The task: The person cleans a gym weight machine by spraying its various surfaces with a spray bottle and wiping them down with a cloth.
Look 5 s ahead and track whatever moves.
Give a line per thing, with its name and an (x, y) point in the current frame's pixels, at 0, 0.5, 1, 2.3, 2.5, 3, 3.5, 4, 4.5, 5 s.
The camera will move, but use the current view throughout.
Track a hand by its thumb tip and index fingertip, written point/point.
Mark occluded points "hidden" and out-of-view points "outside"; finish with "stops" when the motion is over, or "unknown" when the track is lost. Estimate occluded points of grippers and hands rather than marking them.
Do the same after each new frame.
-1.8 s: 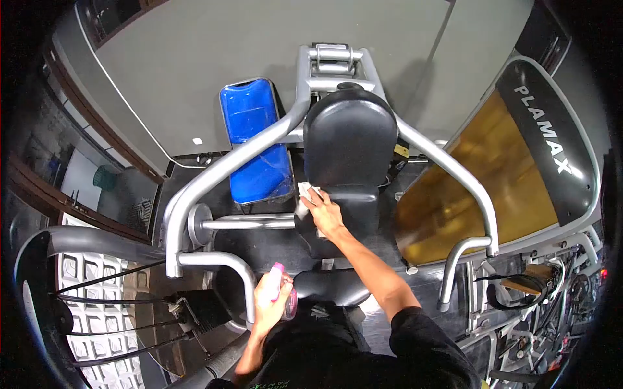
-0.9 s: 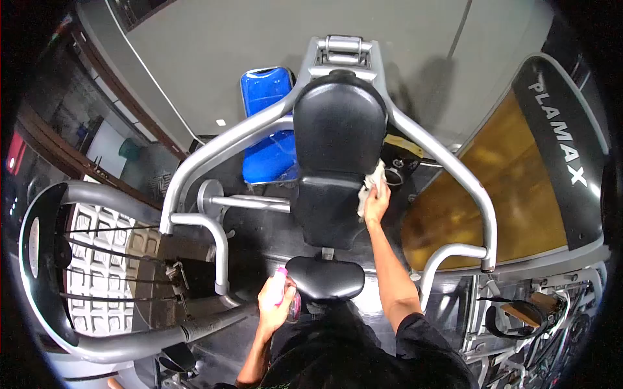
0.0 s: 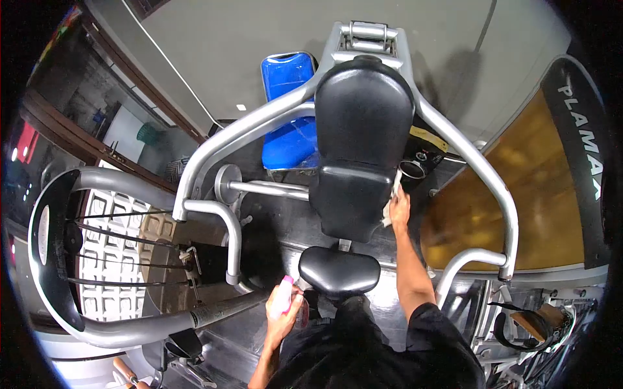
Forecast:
spray bottle with pink nozzle: (284, 297) (265, 275) (255, 271) (282, 293) (285, 298) (285, 304) (270, 305) (279, 295) (282, 287) (293, 279)
white cloth: (392, 197) (326, 188) (315, 182) (357, 238) (356, 214) (353, 205) (356, 219) (367, 246) (394, 190) (367, 244)
left hand: (300, 296)/(296, 291) (278, 279)/(276, 272) (267, 274)/(265, 269) (295, 296)/(293, 291) (298, 299)/(296, 295) (298, 304)/(295, 302) (281, 306)/(279, 302) (290, 298)/(287, 293) (295, 290)/(292, 286) (304, 283)/(301, 279)
right hand: (395, 196)/(398, 185) (342, 203)/(334, 187) (307, 194)/(308, 187) (364, 238)/(358, 231) (366, 220)/(361, 207) (360, 220)/(356, 209) (366, 220)/(371, 211) (370, 243)/(379, 238) (396, 189)/(403, 182) (365, 243)/(371, 243)

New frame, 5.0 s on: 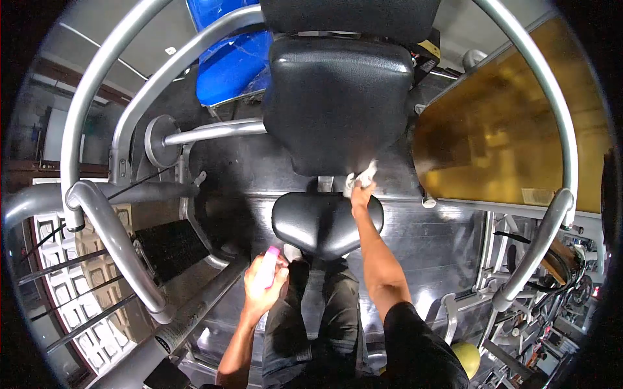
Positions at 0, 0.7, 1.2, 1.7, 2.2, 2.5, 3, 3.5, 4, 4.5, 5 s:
spray bottle with pink nozzle: (268, 267) (260, 273) (252, 277) (249, 278) (244, 279) (243, 284) (246, 284) (281, 284) (299, 285) (286, 275) (310, 288)
white cloth: (360, 179) (339, 171) (313, 125) (331, 107) (294, 168) (262, 166) (319, 176) (341, 167) (363, 264) (387, 278) (372, 302)
left hand: (287, 270)/(280, 264) (278, 273)/(271, 268) (269, 276)/(264, 271) (263, 277)/(259, 272) (258, 276)/(254, 272) (256, 280)/(252, 276) (260, 282)/(256, 278) (295, 286)/(291, 280) (314, 285)/(309, 283) (295, 271)/(290, 270) (320, 286)/(312, 288)
right hand: (358, 178)/(366, 177) (331, 182)/(335, 172) (311, 145)/(306, 135) (321, 126)/(334, 111) (299, 184)/(293, 179) (279, 167)/(277, 162) (340, 174)/(334, 166) (347, 169)/(346, 158) (383, 250)/(366, 244) (403, 275)/(392, 265) (386, 300)/(375, 287)

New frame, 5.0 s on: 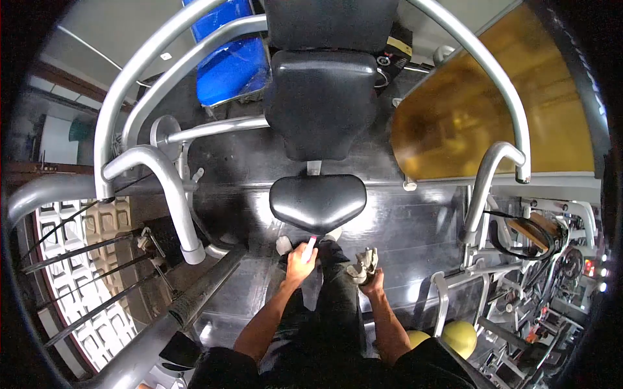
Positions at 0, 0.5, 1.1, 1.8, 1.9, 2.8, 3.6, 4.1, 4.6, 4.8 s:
spray bottle with pink nozzle: (308, 252) (293, 253) (288, 267) (277, 270) (279, 269) (298, 276) (286, 277) (288, 278) (291, 275) (293, 281)
white cloth: (363, 266) (345, 286) (367, 201) (330, 196) (339, 193) (293, 202) (336, 186) (297, 188) (330, 171) (301, 169)
left hand: (316, 249)/(310, 251) (303, 251)/(297, 252) (297, 265)/(293, 266) (286, 268)/(283, 268) (287, 267)/(284, 268) (306, 271)/(303, 272) (293, 273)/(291, 274) (294, 273)/(292, 273) (298, 271)/(296, 270) (299, 278)/(296, 278)
right hand: (375, 264)/(364, 253) (360, 289)/(350, 279) (367, 203)/(372, 199) (335, 207)/(328, 200) (344, 201)/(340, 193) (290, 220)/(281, 217) (333, 196)/(335, 181) (297, 199)/(300, 184) (334, 174)/(339, 169) (305, 175)/(311, 172)

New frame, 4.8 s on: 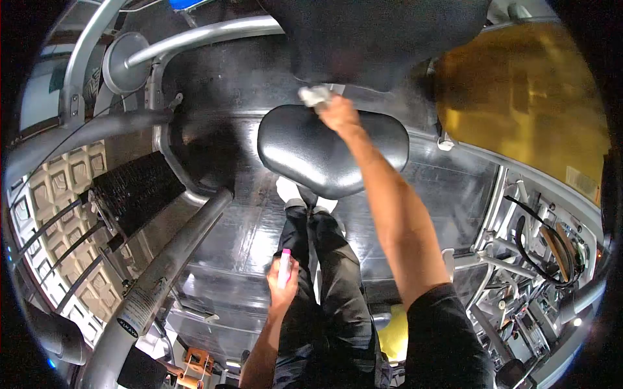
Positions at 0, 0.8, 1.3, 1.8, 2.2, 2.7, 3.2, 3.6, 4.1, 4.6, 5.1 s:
spray bottle with pink nozzle: (284, 268) (293, 268) (289, 266) (284, 274) (286, 275) (291, 267) (284, 266) (270, 270) (259, 273) (259, 273) (249, 279)
white cloth: (314, 95) (334, 140) (383, 147) (364, 161) (381, 162) (370, 170) (366, 173) (343, 175) (345, 187) (309, 201) (258, 140)
left hand: (293, 264)/(290, 263) (302, 262)/(299, 261) (304, 262)/(299, 260) (297, 268)/(293, 265) (299, 270)/(295, 268) (304, 262)/(300, 258) (298, 259)/(293, 256) (282, 261)/(277, 257) (270, 263)/(265, 261) (269, 263)/(265, 260) (260, 268)/(256, 266)
right hand: (320, 104)/(330, 101) (335, 160)/(334, 141) (380, 163)/(388, 145) (361, 182)/(367, 160) (384, 171)/(392, 153) (379, 187)/(384, 162) (378, 188)/(373, 168) (348, 199)/(339, 177) (356, 206)/(346, 187) (325, 214)/(309, 209) (259, 155)/(249, 148)

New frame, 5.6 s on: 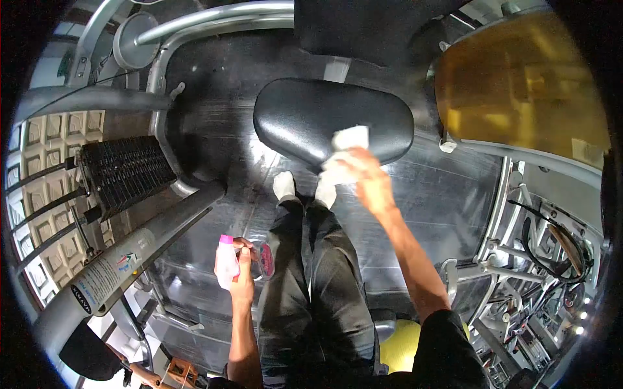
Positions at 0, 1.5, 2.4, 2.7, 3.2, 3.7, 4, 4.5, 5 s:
white cloth: (344, 154) (368, 171) (478, 324) (549, 283) hidden hidden hidden hidden hidden
left hand: (244, 248)/(240, 246) (258, 250)/(249, 244) unknown
right hand: (356, 178)/(343, 163) (373, 187)/(378, 165) (497, 338)/(482, 307) (553, 296)/(549, 272) unknown

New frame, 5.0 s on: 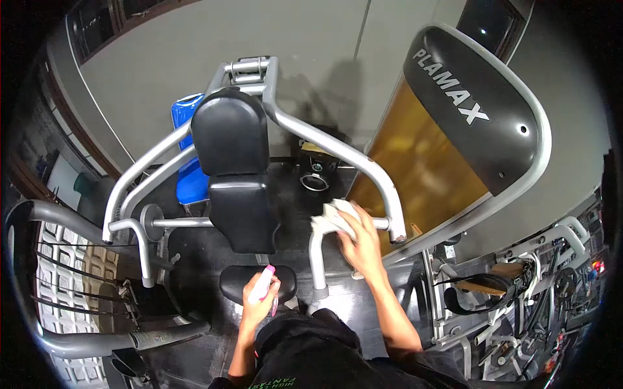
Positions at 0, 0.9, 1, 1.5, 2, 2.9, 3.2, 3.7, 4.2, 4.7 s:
spray bottle with pink nozzle: (263, 285) (270, 284) (273, 282) (288, 268) (296, 260) (261, 265) (245, 266) (241, 273) (234, 272) (240, 266)
white cloth: (333, 218) (313, 301) (312, 299) (312, 299) (311, 298) (312, 231) (304, 240) (303, 254) (334, 239) (320, 279)
left hand: (277, 284)/(276, 280) (282, 286)/(280, 283) (287, 283)/(285, 282) (299, 269)/(296, 264) (308, 261)/(305, 255) (275, 263)/(273, 260) (258, 262)/(257, 260) (253, 270)/(251, 268) (245, 269)/(244, 267) (253, 263)/(251, 261)
right hand: (342, 232)/(342, 213) (322, 316)/(311, 304) (318, 317)/(308, 304) (316, 317)/(309, 303) (315, 316)/(308, 302) (309, 246)/(304, 234) (302, 262)/(294, 251) (307, 274)/(294, 267) (346, 240)/(338, 234) (333, 283)/(329, 264)

